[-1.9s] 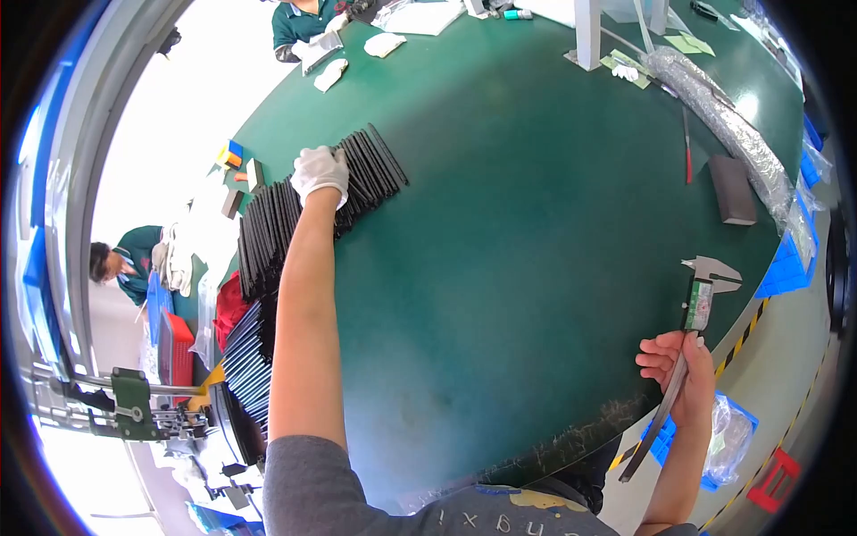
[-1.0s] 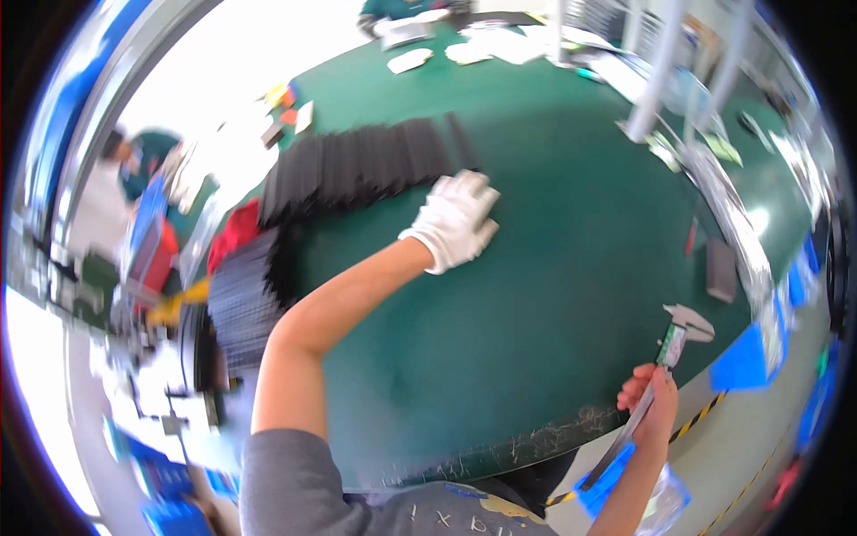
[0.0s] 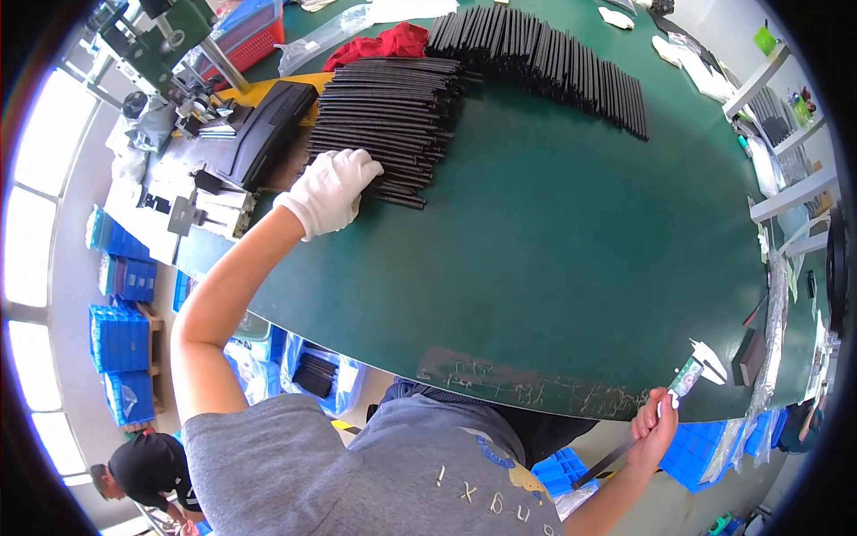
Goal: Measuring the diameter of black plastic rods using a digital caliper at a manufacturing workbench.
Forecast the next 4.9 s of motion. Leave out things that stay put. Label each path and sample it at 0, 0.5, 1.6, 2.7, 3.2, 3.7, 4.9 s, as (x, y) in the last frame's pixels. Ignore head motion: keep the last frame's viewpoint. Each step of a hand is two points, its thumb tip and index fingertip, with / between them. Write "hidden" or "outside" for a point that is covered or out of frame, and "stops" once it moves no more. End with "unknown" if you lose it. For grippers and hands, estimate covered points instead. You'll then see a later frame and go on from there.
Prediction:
digital caliper: (686, 377) (685, 375) (713, 406) (709, 360) (703, 361) (707, 365) (698, 358)
bunch of black plastic rods: (367, 189) (362, 216) (639, 290) (624, 345) (625, 346) (624, 338) (616, 341)
left hand: (351, 193)/(374, 170) (351, 219)/(371, 204) (661, 305)/(657, 304) (646, 363)/(667, 359) (648, 367)/(667, 365) (647, 364)/(663, 357) (650, 359)/(665, 350)
right hand: (673, 392)/(656, 393) (669, 391)/(654, 392) (697, 435)/(725, 434) (691, 400)/(720, 385) (687, 395)/(712, 396) (685, 405)/(714, 394) (679, 397)/(708, 390)

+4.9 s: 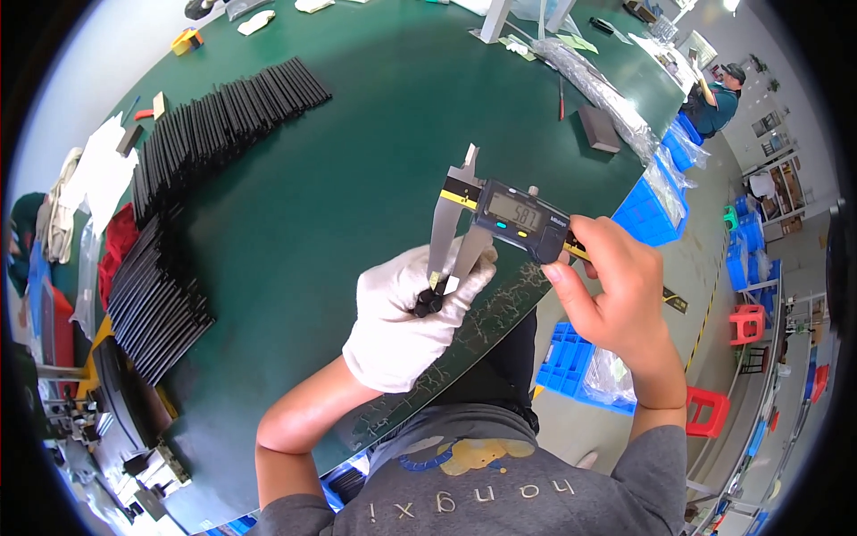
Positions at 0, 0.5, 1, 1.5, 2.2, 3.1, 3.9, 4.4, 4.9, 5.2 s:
digital caliper: (522, 220) (513, 222) (521, 221) (507, 229) (525, 229) (529, 212) (514, 210) (508, 235) (493, 215) (445, 187)
bunch of black plastic rods: (431, 296) (431, 298) (442, 297) (445, 294) (442, 282) (441, 278) (412, 257) (416, 263) (419, 268) (376, 282)
left hand: (478, 273)/(480, 254) (482, 278)/(482, 257) (482, 291)/(490, 266) (485, 285)/(494, 264) (478, 264)/(478, 242) (472, 259)/(469, 224) (441, 244)/(439, 230) (352, 191)/(333, 218) (418, 240)/(443, 237) (409, 269)/(432, 270)
right hand: (544, 265)/(565, 230) (542, 265)/(564, 234) (544, 262)/(565, 228) (535, 266)/(560, 236) (549, 270)/(577, 239) (551, 259)/(574, 228) (532, 256)/(544, 230) (478, 294)/(496, 250) (485, 256)/(497, 252) (445, 247)/(456, 243)

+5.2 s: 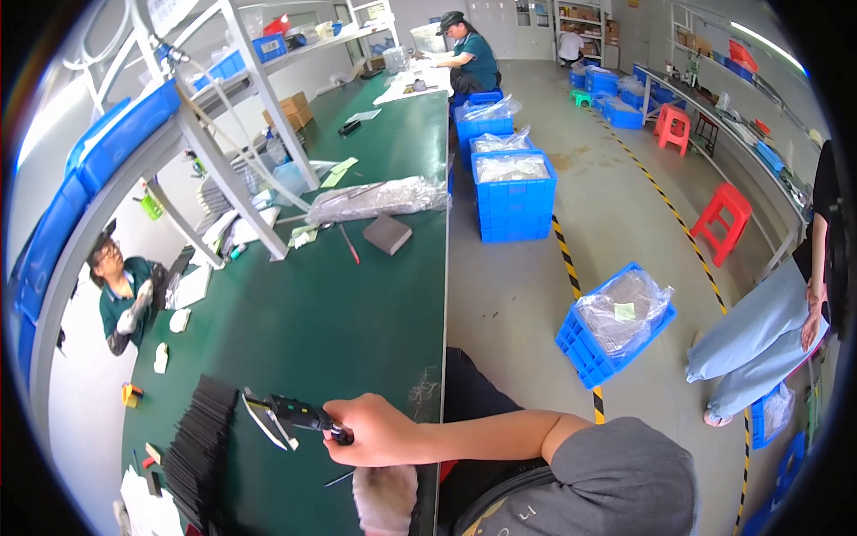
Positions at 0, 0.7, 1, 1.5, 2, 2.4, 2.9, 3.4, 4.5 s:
digital caliper: (300, 414) (391, 387) (388, 407) (291, 445) (266, 468) (320, 347) (363, 364) (366, 380) (368, 379)
bunch of black plastic rods: (351, 474) (372, 432) (365, 441) (361, 452) (344, 443) (329, 435) (350, 452) (353, 466) (361, 462)
left hand: (363, 452)/(377, 439) (352, 437)/(368, 419) (358, 425)/(374, 413) (340, 436)/(359, 410) (352, 431)/(322, 416) (336, 421)/(331, 405) (356, 435)/(352, 422) (371, 441)/(358, 427) (366, 437)/(362, 421)
right hand: (332, 442)/(336, 434) (392, 418)/(405, 411) (392, 432)/(403, 418) (327, 439)/(324, 424) (310, 453)/(313, 443) (349, 373)/(352, 348) (391, 380)/(389, 352) (400, 392)/(396, 363) (401, 393)/(398, 364)

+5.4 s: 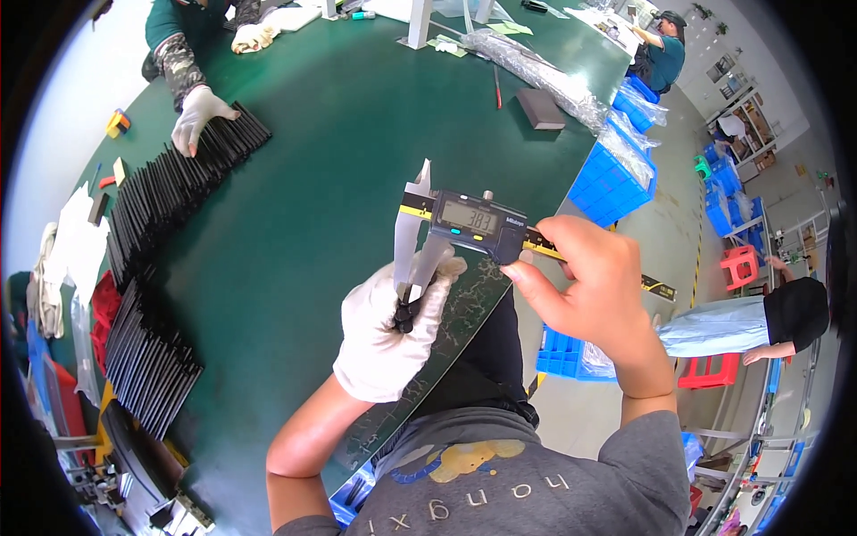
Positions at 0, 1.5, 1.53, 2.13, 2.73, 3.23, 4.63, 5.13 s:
digital caliper: (478, 225) (495, 231) (495, 226) (474, 222) (514, 191) (502, 200) (485, 216) (477, 220)
bunch of black plastic rods: (407, 308) (407, 294) (409, 295) (409, 305) (398, 269) (408, 292) (414, 290) (411, 298)
left hand: (445, 283)/(446, 261) (433, 279)/(424, 251) (431, 275)/(427, 251) (444, 279)/(448, 261) (425, 260)/(426, 233) (430, 268)/(426, 237) (434, 270)/(428, 243) (434, 274)/(429, 248)
right hand: (508, 269)/(540, 243) (516, 280)/(541, 247) (517, 276)/(541, 242) (505, 264)/(533, 232) (525, 238)/(544, 198) (524, 245)/(532, 198) (514, 259)/(532, 219) (501, 260)/(533, 225)

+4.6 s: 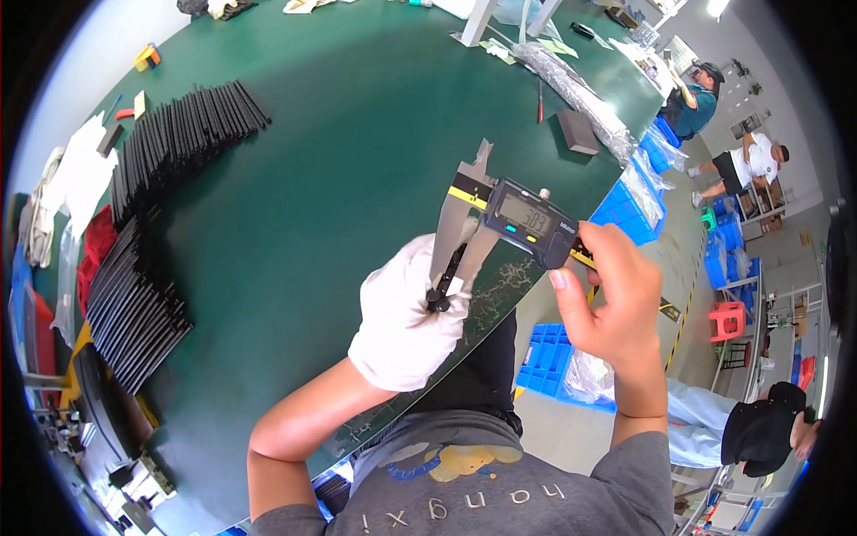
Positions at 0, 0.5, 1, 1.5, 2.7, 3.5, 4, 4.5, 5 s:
digital caliper: (530, 224) (523, 225) (538, 227) (517, 245) (488, 218) (489, 246) (449, 219) (451, 214) (496, 205)
bunch of black plastic rods: (445, 283) (443, 290) (436, 287) (431, 283) (279, 173) (246, 123) hidden hidden hidden
left hand: (469, 266)/(468, 238) (469, 270)/(472, 244) (453, 274)/(460, 227) (452, 275)/(448, 224) (295, 149)/(286, 157) (238, 108)/(222, 108) (225, 92)/(210, 92) (238, 88)/(225, 80) (107, 280)/(95, 248)
right hand: (550, 269)/(574, 235) (539, 268)/(575, 241) (552, 278)/(572, 247) (527, 296)/(560, 276) (495, 245)/(511, 229) (485, 265)/(507, 248) (455, 244)/(476, 237) (453, 239)/(471, 232) (501, 229)/(515, 217)

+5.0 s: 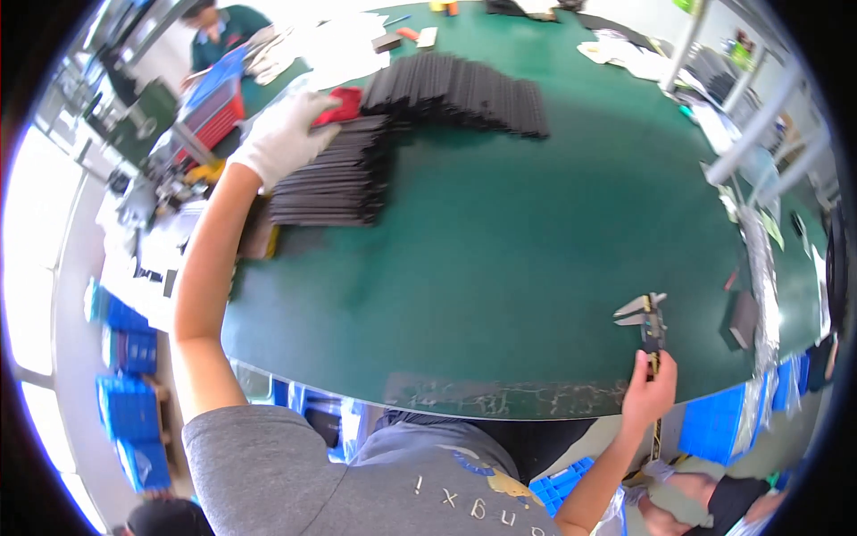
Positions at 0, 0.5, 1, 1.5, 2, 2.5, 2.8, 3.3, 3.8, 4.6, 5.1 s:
digital caliper: (652, 330) (657, 327) (656, 326) (653, 325) (653, 326) (655, 326) (653, 324) (627, 307) (625, 296) (670, 353) (687, 357)
bunch of black plastic rods: (323, 217) (323, 217) (317, 238) (317, 237) (345, 258) (343, 258) (336, 264) (400, 248) (548, 276) (585, 313) (582, 338)
left hand: (331, 137)/(338, 109) (317, 234)/(329, 209) (316, 247)/(325, 229) (319, 247)/(329, 228) (356, 253)/(358, 241) (360, 255)/(370, 242) (358, 260)/(363, 249) (373, 195)/(374, 195) (566, 248)/(569, 242) (598, 324)/(611, 319) (601, 353)/(618, 339)
right hand: (641, 352)/(657, 351) (648, 351)/(665, 350) (647, 352)/(663, 350) (645, 349)/(661, 347) (645, 350)/(659, 348) (647, 350)/(663, 348) (645, 350)/(662, 347) (616, 327)/(629, 334) (612, 318)/(625, 325) (667, 388)/(701, 393) (669, 396)/(697, 382)

